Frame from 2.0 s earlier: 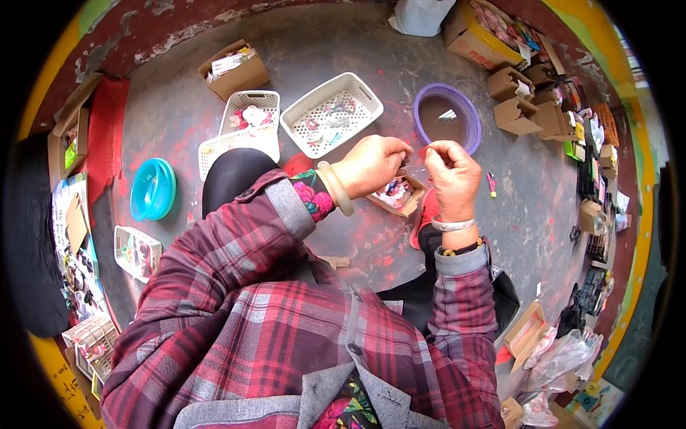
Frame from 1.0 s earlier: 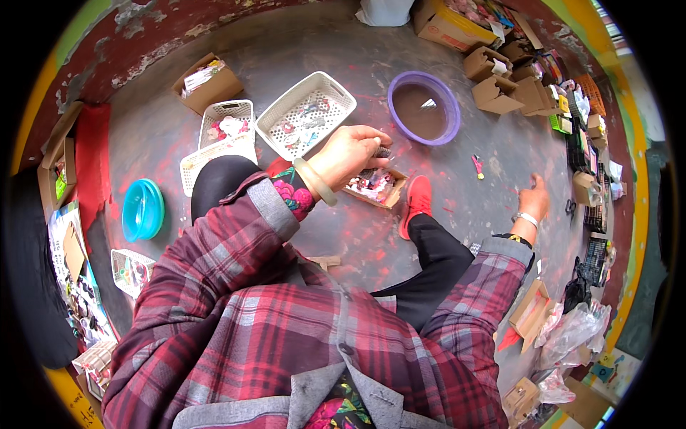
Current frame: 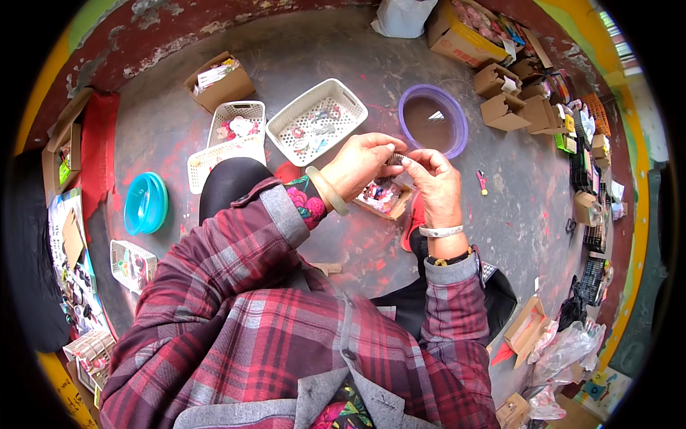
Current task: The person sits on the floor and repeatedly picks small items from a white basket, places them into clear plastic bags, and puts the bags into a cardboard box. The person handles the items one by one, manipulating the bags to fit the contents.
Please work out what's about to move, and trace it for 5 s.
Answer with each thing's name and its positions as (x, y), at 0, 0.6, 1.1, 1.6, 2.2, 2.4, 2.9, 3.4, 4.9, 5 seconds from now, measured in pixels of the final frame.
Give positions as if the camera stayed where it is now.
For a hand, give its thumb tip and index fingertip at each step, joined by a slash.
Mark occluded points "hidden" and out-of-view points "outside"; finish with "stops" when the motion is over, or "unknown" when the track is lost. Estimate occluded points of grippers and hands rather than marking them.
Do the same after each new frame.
clear plastic bag with dark hair clip: (396, 161) (402, 172) (403, 175) (400, 180) (398, 166) (397, 166) (402, 171) (398, 172) hidden hidden
left hand: (392, 146)/(404, 148) (398, 153)/(402, 153) (396, 152)/(405, 149) (391, 149)/(404, 147) (393, 146)/(398, 147) (396, 146)/(399, 147) (399, 144)/(404, 151) (408, 161)/(409, 163) (292, 55)/(302, 56) (236, 19)/(259, 18)
right hand: (406, 160)/(410, 155) (417, 157)/(416, 154) (422, 158)/(419, 147) (426, 169)/(415, 164) (439, 162)/(431, 150) (425, 153)/(424, 145) (418, 156)/(423, 169) (417, 155)/(420, 169) (424, 155)/(422, 164) (426, 154)/(425, 163)

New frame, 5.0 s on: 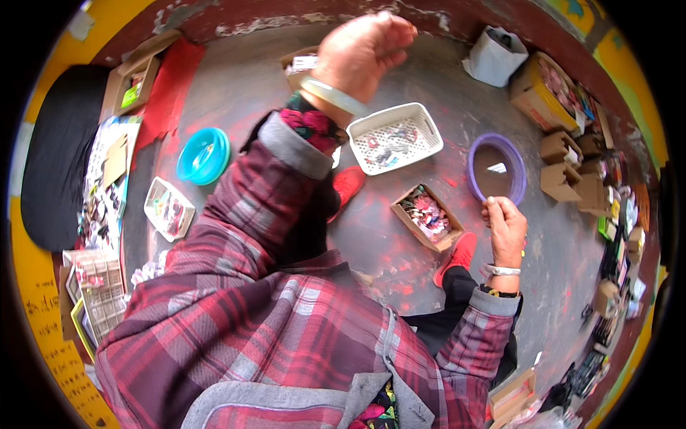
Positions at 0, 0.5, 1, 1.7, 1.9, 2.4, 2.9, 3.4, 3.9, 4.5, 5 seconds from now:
small clear plastic bag: hidden hidden hidden hidden (320, 123) (493, 160) (485, 224) (465, 216) (467, 231) (469, 214) (469, 203)
left hand: (377, 23)/(396, 31) (270, 155)/(269, 156) (309, 155)/(305, 146) (313, 147)/(311, 147) (324, 121)/(326, 124) (458, 173)/(483, 163) (467, 221)/(491, 215) (466, 220)/(478, 203) (468, 228)/(467, 224) (463, 210)/(460, 207) (461, 199)/(463, 193)
right hand: (492, 200)/(488, 208) (479, 211)/(474, 224) (457, 201)/(456, 213) (448, 204)/(448, 215) (450, 203)/(448, 214) (515, 217)/(471, 200) (501, 222)/(489, 214) (480, 225)/(475, 220) (472, 228)/(473, 227) (469, 215)/(477, 212) (474, 205)/(481, 194)

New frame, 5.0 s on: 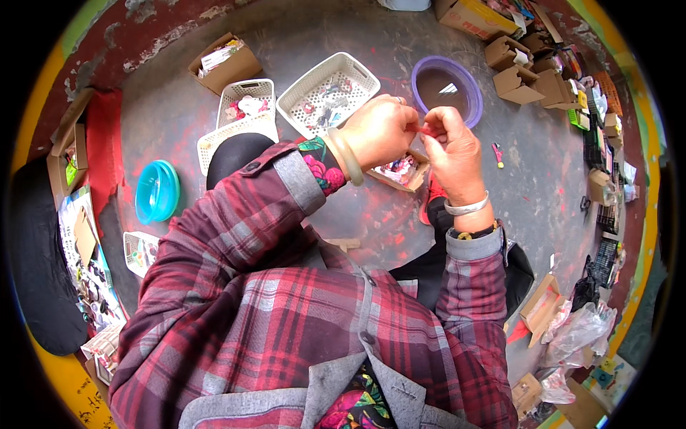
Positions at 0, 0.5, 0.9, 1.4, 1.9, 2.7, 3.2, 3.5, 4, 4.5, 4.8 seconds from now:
small clear plastic bag: (420, 133) (411, 119) (405, 116) (402, 111) (417, 128) (417, 132) (411, 137) (415, 126) (421, 116) (418, 118) (417, 137)
fluffy lilac hair clip: hidden hidden hidden (444, 130) (434, 123) (422, 128) (411, 139) (415, 132) (418, 121) (417, 124) (415, 145)
left hand: (410, 132)/(411, 125) (399, 116)/(398, 111) (394, 114)/(394, 109) (393, 111)/(392, 106) (404, 123)/(403, 117) (420, 112)/(419, 121) (416, 104)/(417, 118) (410, 93)/(415, 106) (424, 103)/(425, 107) (411, 97)/(421, 105) (421, 112)/(429, 118)
right hand: (427, 133)/(430, 119) (403, 169)/(401, 163) (400, 171)/(400, 170) (462, 138)/(459, 127) (461, 125)/(454, 117) (439, 124)/(437, 114) (427, 129)/(423, 112) (438, 119)/(437, 102) (436, 110)/(431, 109) (450, 104)/(447, 102) (429, 114)/(428, 106)

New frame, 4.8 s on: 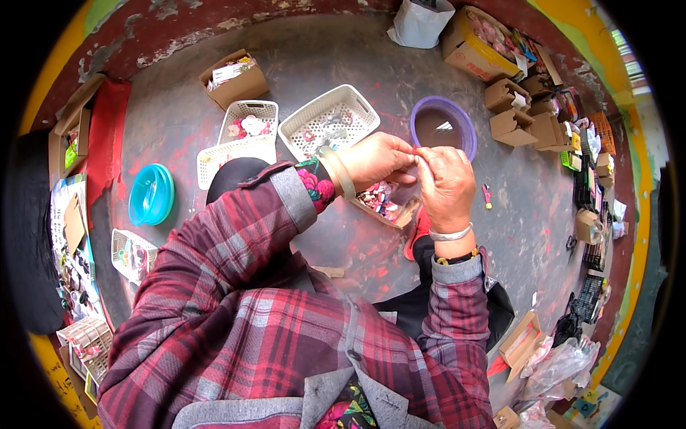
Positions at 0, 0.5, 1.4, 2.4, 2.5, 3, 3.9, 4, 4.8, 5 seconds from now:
small clear plastic bag: (408, 180) (410, 185) (406, 172) (406, 173) (407, 173) (401, 157) (403, 167) (407, 170) (412, 178) (414, 178)
fluffy lilac hair clip: (406, 188) (408, 181) (410, 168) (410, 170) (411, 170) (403, 153) (404, 167) (407, 171) (412, 178) (414, 178)
left hand: (415, 157)/(422, 162) (411, 166)/(415, 165) (408, 151)/(417, 157) (411, 155)/(419, 160) (412, 154)/(419, 159) (403, 138)/(411, 141) (409, 144)/(417, 150) (411, 148)/(420, 154) (415, 150)/(424, 152) (415, 148)/(426, 150)
right hand: (422, 160)/(422, 152) (423, 162)/(425, 161) (515, 215)/(514, 214) (529, 214)/(519, 210) (522, 200)/(509, 196) (424, 169)/(418, 173) (460, 166)/(452, 165) (448, 163)/(441, 158) (436, 163)/(433, 153) (440, 166)/(435, 157)

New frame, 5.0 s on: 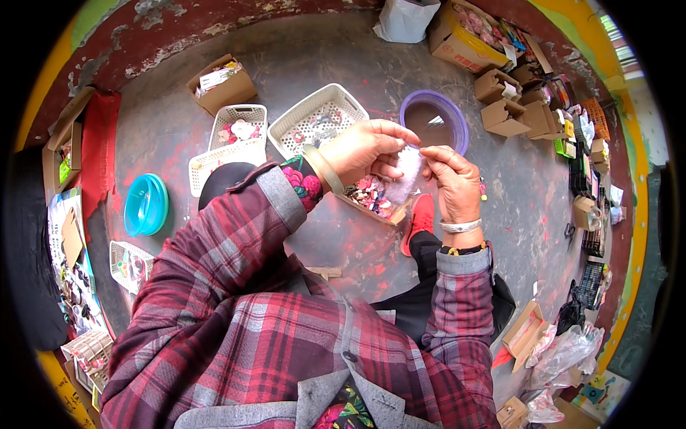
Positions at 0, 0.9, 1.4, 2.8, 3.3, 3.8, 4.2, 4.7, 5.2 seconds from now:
small clear plastic bag: (403, 174) (407, 165) (408, 165) (313, 141) (311, 128) stops
fluffy lilac hair clip: (403, 174) (407, 165) (408, 165) (313, 141) (311, 128) stops
left hand: (402, 143)/(414, 144) (408, 146)/(409, 151) (408, 139)/(410, 149) (299, 139)/(300, 138) (288, 64)/(300, 65) (194, 180)/(196, 183) (222, 180)/(220, 180) (237, 167)/(230, 164) (237, 158)/(236, 158)
right hand: (429, 160)/(423, 151) (424, 155)/(423, 141) (425, 157)/(424, 155) (438, 180)/(436, 182) (438, 175)/(435, 176) (426, 187)/(425, 191) (395, 195)/(395, 199) (378, 190)/(379, 193) (374, 191)/(375, 195)

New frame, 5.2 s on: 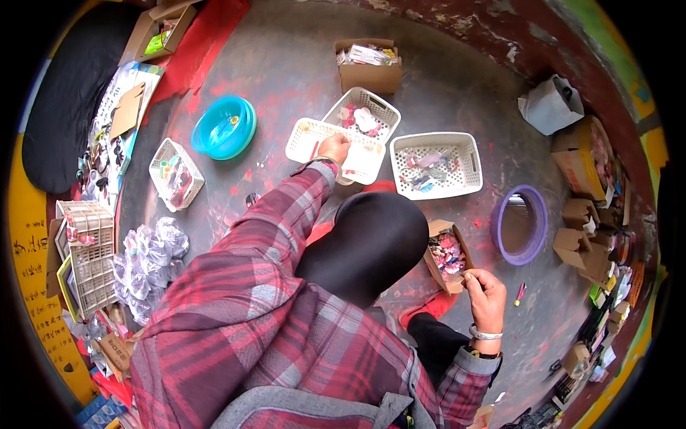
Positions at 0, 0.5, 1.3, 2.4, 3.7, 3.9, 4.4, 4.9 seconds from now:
small clear plastic bag: hidden (463, 176) (528, 287) (511, 287) (490, 302) (500, 291) (500, 276) (503, 255)
left hand: (349, 145)/(347, 144) (473, 151)/(468, 153) (525, 281)/(524, 272) (518, 265)/(511, 256) (497, 298)/(492, 296) (495, 286)/(491, 278) (492, 272)/(493, 263) (500, 246)/(498, 240)
right hand: (471, 275)/(467, 276) (469, 284)/(501, 261) (534, 301)/(527, 290) (518, 301)/(514, 296) (494, 298)/(497, 298) (498, 292)/(504, 293) (502, 279)/(512, 280) (495, 251)/(492, 250)

